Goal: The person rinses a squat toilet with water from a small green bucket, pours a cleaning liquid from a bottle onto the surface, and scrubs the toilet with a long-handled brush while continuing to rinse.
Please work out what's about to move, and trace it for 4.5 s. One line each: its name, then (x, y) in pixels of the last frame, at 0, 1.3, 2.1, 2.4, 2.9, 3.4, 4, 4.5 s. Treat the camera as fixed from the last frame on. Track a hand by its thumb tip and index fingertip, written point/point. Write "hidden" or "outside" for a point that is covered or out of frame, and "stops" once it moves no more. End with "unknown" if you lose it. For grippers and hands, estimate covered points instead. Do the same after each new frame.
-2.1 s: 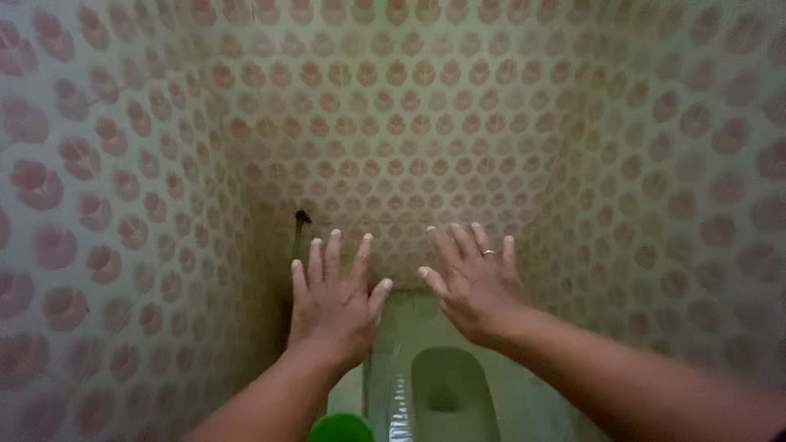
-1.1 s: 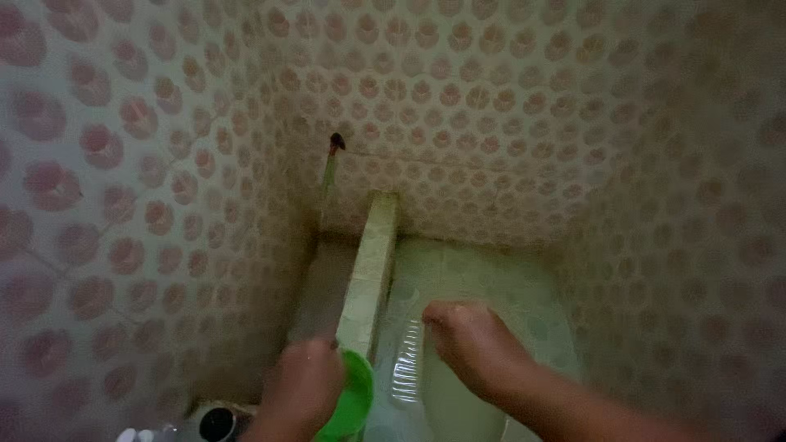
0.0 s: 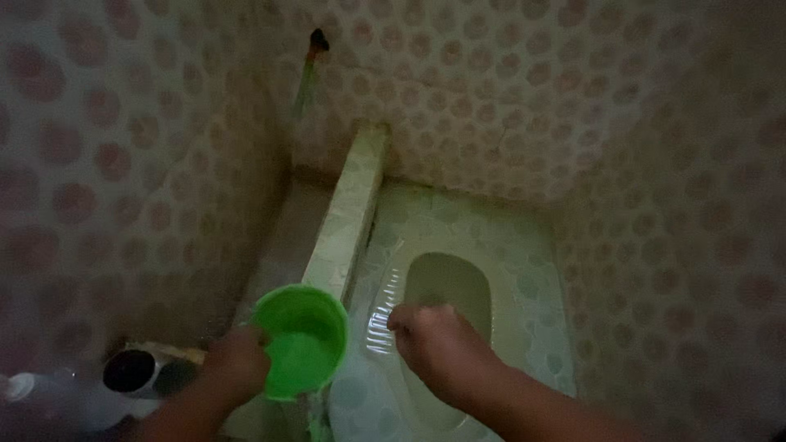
green plastic dipper bucket with handle: (298, 341) (380, 284) (436, 264) (439, 239) (428, 226) (510, 231) (473, 244) (486, 221)
left hand: (262, 354)/(263, 348) (325, 282)/(312, 271) (334, 302)/(328, 281) (337, 277)/(332, 249) (332, 292)/(341, 246) (334, 288)/(344, 246) (340, 289)/(337, 246) (349, 284)/(343, 244)
right hand: (399, 335)/(390, 336) (404, 319)/(408, 341) (422, 279)/(422, 294) (435, 241)/(433, 249) (423, 227)/(422, 232) (502, 203)/(497, 207) (514, 239)/(501, 246) (536, 238)/(515, 238)

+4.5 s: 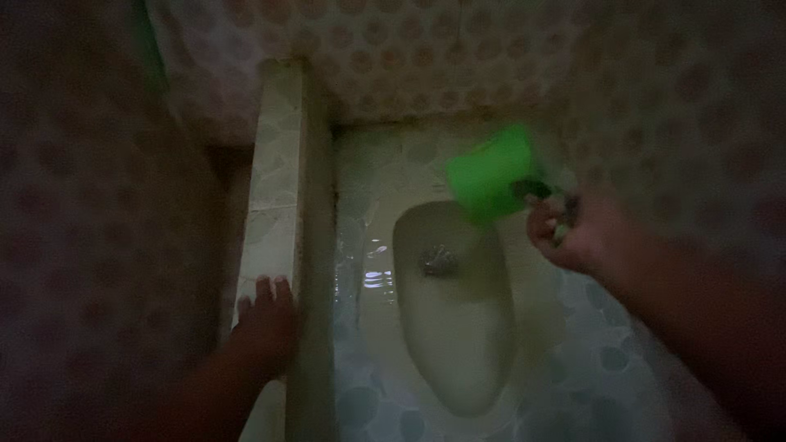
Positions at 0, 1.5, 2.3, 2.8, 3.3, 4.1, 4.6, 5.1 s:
green plastic dipper bucket with handle: (494, 176) (579, 381) (441, 374) (435, 339) (92, 265) (124, 307) (158, 302) (152, 273)
left hand: (299, 338)/(280, 276) (301, 356)/(285, 280) (280, 379)/(275, 337) (270, 396)/(260, 347) (177, 388)/(190, 384) (152, 399)/(146, 385) (124, 378)/(125, 373) (108, 387)/(106, 401)
right hand: (574, 197)/(540, 206) (579, 435)/outside outside/(474, 431) (460, 425)/(469, 393) (165, 323)/(184, 303) (164, 321)/(173, 309) (158, 308)/(187, 307) (154, 306)/(179, 309)

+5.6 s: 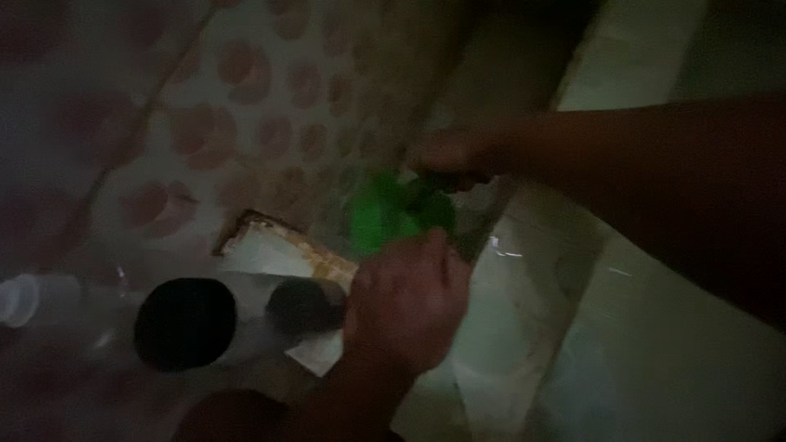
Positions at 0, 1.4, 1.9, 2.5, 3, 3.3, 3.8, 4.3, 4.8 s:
green plastic dipper bucket with handle: (395, 212) outside outside outside outside outside outside outside (420, 162)
left hand: (455, 268)/(440, 276) (537, 375)/(513, 311) (632, 430)/(601, 367) outside outside outside outside outside (417, 367)/(416, 318)
right hand: (411, 165)/(431, 182) outside outside outside outside outside outside outside (560, 217)/(559, 271)

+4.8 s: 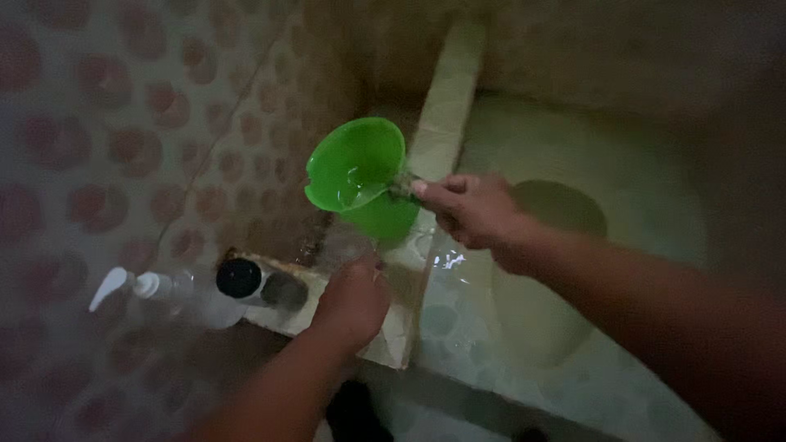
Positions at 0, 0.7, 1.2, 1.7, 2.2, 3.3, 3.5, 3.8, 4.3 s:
green plastic dipper bucket with handle: (365, 178) (335, 184) (340, 205) (347, 196) (325, 217) (387, 172) (412, 176) (420, 167) (395, 184)
left hand: (382, 281)/(378, 264) (366, 227)/(365, 228) (353, 226)/(348, 218) (351, 224)/(349, 220) (364, 212)/(360, 204) (405, 227)/(397, 225) (410, 228)/(401, 220) (414, 232)/(414, 235) (423, 245)/(416, 233)
right hand: (418, 189)/(428, 213) (352, 173)/(369, 169) (349, 201)/(368, 193) (350, 199)/(371, 195) (350, 202)/(371, 205) (466, 191)/(457, 212) (483, 203)/(473, 225) (474, 215)/(457, 233) (446, 219)/(442, 246)

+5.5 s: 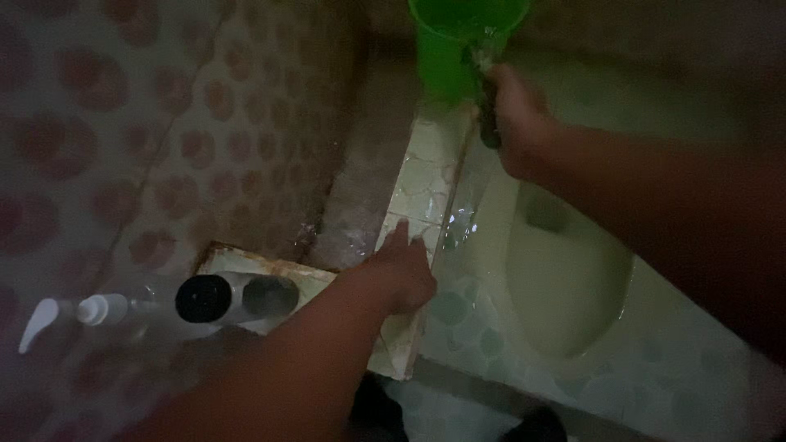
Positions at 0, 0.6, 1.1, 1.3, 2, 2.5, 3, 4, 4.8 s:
green plastic dipper bucket with handle: (464, 39) (464, 35) (460, 26) (453, 31) outside stops
clear bottle with black cap: (237, 297) (237, 297) (237, 297) (237, 297) (237, 297) (237, 297) (237, 297) (278, 284) (757, 184)
left hand: (429, 280)/(414, 237) (426, 291)/(415, 237) (421, 292)/(413, 232) (424, 292)/(411, 236) (437, 270)/(428, 238) (351, 335)/(351, 334) (223, 376)/(183, 400) (274, 407)/(219, 358) unknown
right hand: (498, 70)/(483, 92) (511, 50)/(504, 74) (474, 57)/(463, 75) (463, 52)/(451, 74) (509, 183)/(502, 201) (520, 331)/(536, 382) outside outside unknown

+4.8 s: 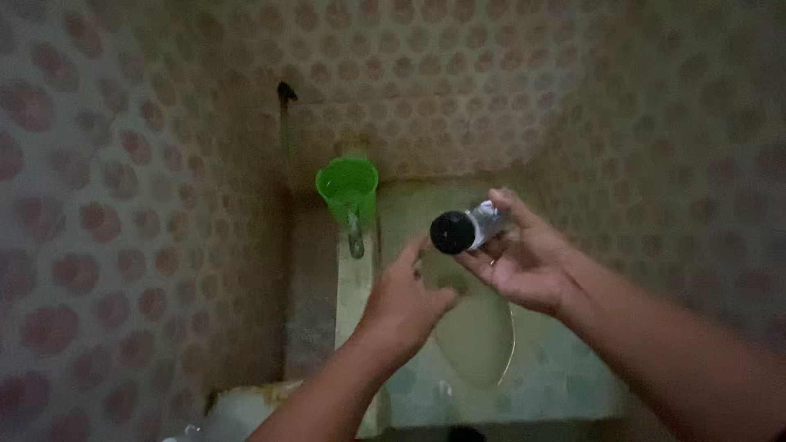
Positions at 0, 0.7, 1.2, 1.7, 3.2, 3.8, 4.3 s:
clear bottle with black cap: (473, 226) (456, 107) (434, 101) (426, 99) outside (658, 63) (692, 131)
left hand: (460, 294)/(418, 215) (393, 248)/(385, 229) (380, 218)/(375, 204) (357, 214)/(353, 198) (421, 182)/(414, 171) (461, 183)/(456, 172) (495, 203)/(485, 191)
right hand: (494, 192)/(470, 218) (437, 108)/(460, 109) (411, 103)/(446, 74) (402, 102)/(433, 71) (573, 5)/outside (641, 70)/(704, 40) (678, 130)/(747, 111)

